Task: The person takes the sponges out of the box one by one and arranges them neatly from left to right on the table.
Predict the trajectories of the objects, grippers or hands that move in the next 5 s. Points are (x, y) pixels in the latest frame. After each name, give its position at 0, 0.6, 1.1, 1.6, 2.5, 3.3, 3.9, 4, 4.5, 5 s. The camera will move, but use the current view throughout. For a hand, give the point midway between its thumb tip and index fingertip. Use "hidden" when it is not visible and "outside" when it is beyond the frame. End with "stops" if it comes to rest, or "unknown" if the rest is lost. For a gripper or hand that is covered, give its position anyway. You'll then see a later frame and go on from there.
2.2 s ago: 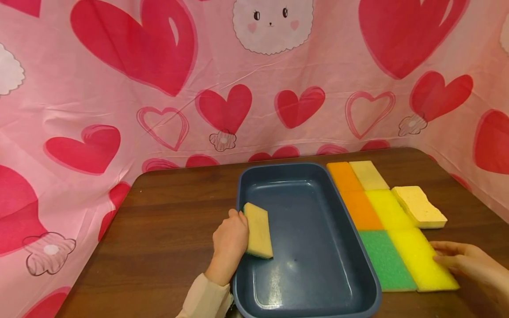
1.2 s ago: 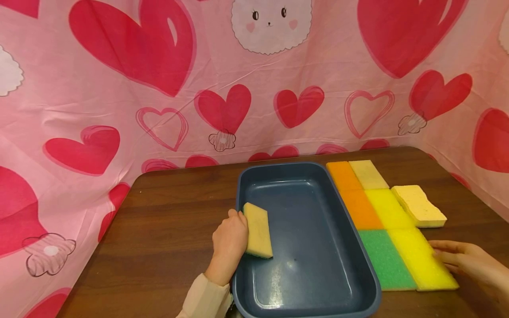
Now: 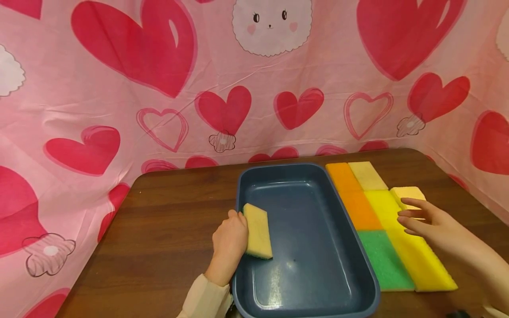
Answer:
right hand: (405, 210) (347, 202) (311, 202) (288, 211) (275, 222) (270, 224) (267, 225) stops

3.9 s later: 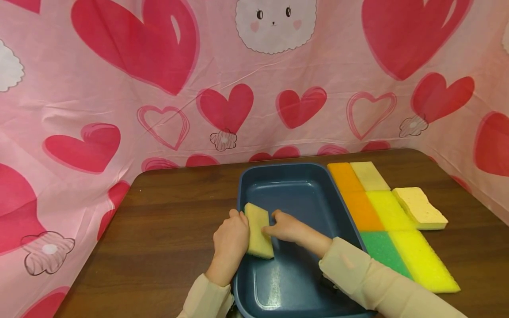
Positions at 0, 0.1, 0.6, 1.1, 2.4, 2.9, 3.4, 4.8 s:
pale yellow rectangular sponge: (259, 231) (259, 231) (259, 231) (259, 231) (262, 229) (263, 227) (263, 225) (278, 210)
right hand: (268, 225) (268, 225) (266, 226) (265, 227) (267, 230) (273, 225) (273, 226) (289, 204)

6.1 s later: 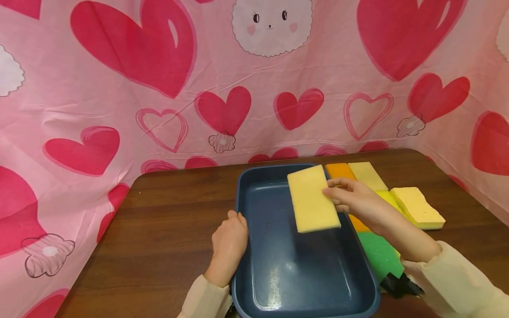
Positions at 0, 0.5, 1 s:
pale yellow rectangular sponge: (313, 199) (334, 196) hidden
right hand: (325, 187) (350, 184) unknown

